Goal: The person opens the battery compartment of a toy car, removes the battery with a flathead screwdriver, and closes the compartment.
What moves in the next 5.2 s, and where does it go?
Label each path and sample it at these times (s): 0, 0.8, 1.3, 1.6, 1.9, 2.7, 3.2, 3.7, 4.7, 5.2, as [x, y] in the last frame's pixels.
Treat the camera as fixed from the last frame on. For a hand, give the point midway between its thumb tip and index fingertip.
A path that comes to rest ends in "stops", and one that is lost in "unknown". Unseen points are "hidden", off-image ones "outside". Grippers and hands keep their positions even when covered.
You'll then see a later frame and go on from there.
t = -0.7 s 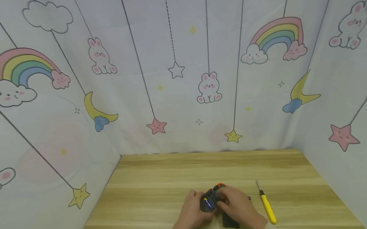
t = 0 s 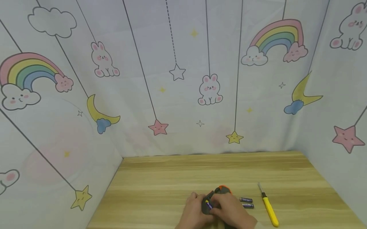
purple and yellow battery: [209, 205] [212, 201] [218, 200] [224, 197] [231, 198] [245, 205] [248, 211] [248, 212] [251, 212] [252, 212]
right hand: [205, 206] [209, 202] [216, 197] [221, 197] [226, 200] [240, 206] [244, 211] [244, 212] [219, 193] [217, 190]

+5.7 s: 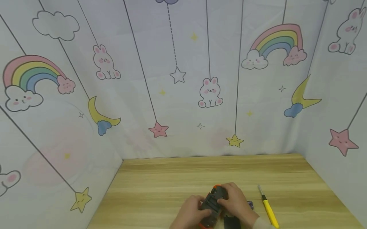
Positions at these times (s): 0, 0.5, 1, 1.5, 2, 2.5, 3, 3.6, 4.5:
right hand: [216, 192] [215, 191] [215, 188] [213, 199] [212, 198] [216, 195] [224, 207] [224, 220] [223, 215]

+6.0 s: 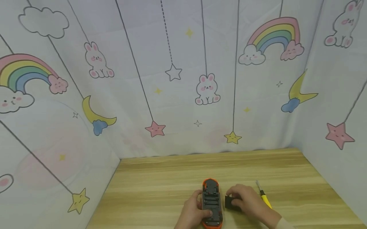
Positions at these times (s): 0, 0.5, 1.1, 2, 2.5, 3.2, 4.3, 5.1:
black battery cover: [232, 203] [229, 199] [225, 195] [212, 198] [211, 198] [212, 198] [212, 199] [211, 201]
right hand: [225, 198] [221, 194] [218, 188] [205, 191] [204, 192] [206, 192] [207, 192] [206, 196]

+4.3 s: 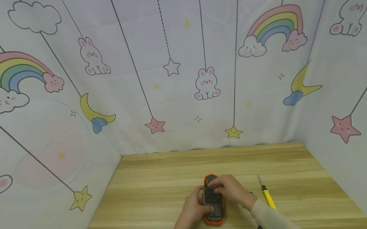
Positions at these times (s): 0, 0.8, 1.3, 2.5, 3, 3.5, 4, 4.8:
left hand: [205, 196] [205, 195] [206, 195] [203, 194] [203, 194] [203, 193] [204, 191] [201, 187]

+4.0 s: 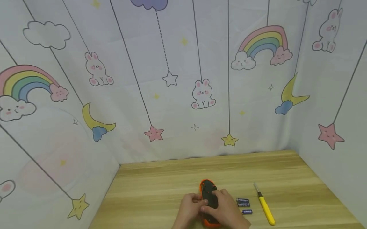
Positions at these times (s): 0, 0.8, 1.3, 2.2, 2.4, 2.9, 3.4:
left hand: [202, 198] [199, 193] [196, 191] [201, 194] [201, 194] stops
right hand: [203, 198] [203, 197] [207, 194] [210, 188] [210, 189] [209, 191] [212, 194]

